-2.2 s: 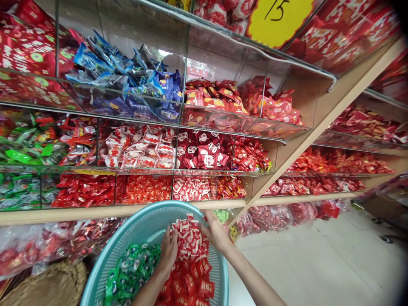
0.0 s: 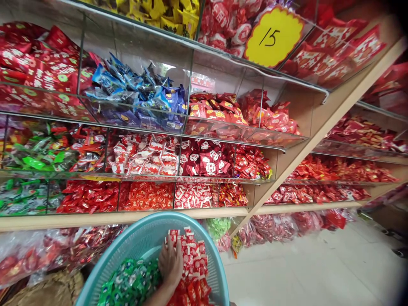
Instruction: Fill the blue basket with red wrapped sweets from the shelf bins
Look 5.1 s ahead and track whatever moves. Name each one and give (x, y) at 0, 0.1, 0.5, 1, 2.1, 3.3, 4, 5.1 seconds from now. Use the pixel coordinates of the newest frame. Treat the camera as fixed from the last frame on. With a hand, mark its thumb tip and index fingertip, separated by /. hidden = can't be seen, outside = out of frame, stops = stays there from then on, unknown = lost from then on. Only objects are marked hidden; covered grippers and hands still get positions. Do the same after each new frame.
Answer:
handful of red and white wrapped sweets: hidden hidden hidden hidden (199, 188) (201, 240) (204, 233) (205, 240)

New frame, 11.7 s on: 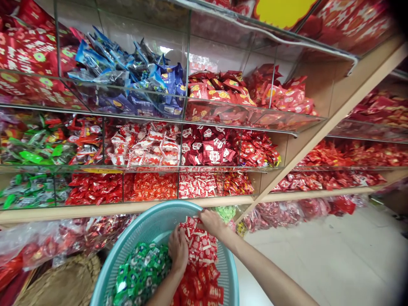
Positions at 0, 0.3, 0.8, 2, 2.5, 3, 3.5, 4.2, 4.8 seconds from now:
handful of red and white wrapped sweets: (200, 222) (204, 222) (203, 218) hidden (207, 227) hidden hidden hidden hidden
right hand: (199, 225)/(200, 219) (201, 226)/(204, 220) (206, 216)/(202, 216) unknown

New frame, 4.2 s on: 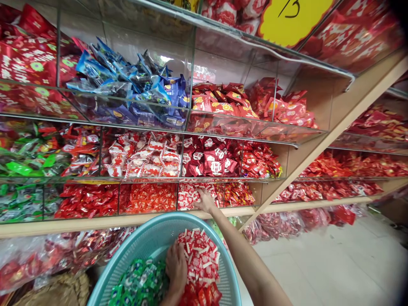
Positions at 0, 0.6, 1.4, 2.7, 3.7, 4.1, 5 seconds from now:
handful of red and white wrapped sweets: (199, 198) (200, 198) (211, 193) (188, 225) (191, 237) (193, 237) (197, 229)
right hand: (193, 203)/(196, 190) (196, 203)/(198, 198) (207, 188)/(209, 189) (188, 226)/(188, 224) (195, 240)/(194, 242) (201, 245)/(197, 245) (201, 229)/(198, 226)

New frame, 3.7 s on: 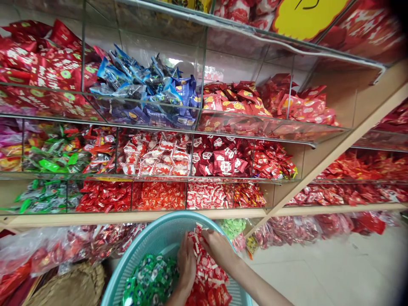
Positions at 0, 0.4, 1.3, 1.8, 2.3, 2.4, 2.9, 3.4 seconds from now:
handful of red and white wrapped sweets: (200, 235) (202, 235) (206, 228) (206, 228) hidden hidden hidden hidden
right hand: (204, 238)/(203, 240) (210, 243)/(206, 243) (210, 228)/(207, 224) (206, 221)/(210, 225) (210, 235)/(210, 228) (209, 239)/(205, 232) (203, 246)/(195, 237) (215, 233)/(209, 220)

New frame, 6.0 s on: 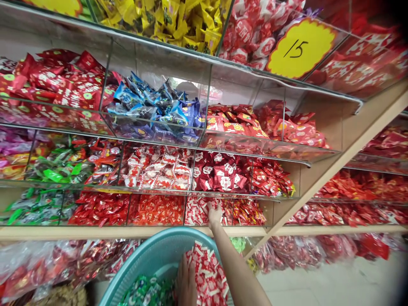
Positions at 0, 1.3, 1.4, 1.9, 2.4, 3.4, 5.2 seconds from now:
handful of red and white wrapped sweets: (214, 205) (210, 269) (209, 269) (219, 268) (219, 268) hidden hidden
right hand: (203, 201)/(209, 197) (200, 277)/(208, 281) (199, 277)/(207, 281) (222, 273)/(220, 257) (216, 270)/(216, 271) (216, 262)/(211, 261) (209, 276)/(212, 277)

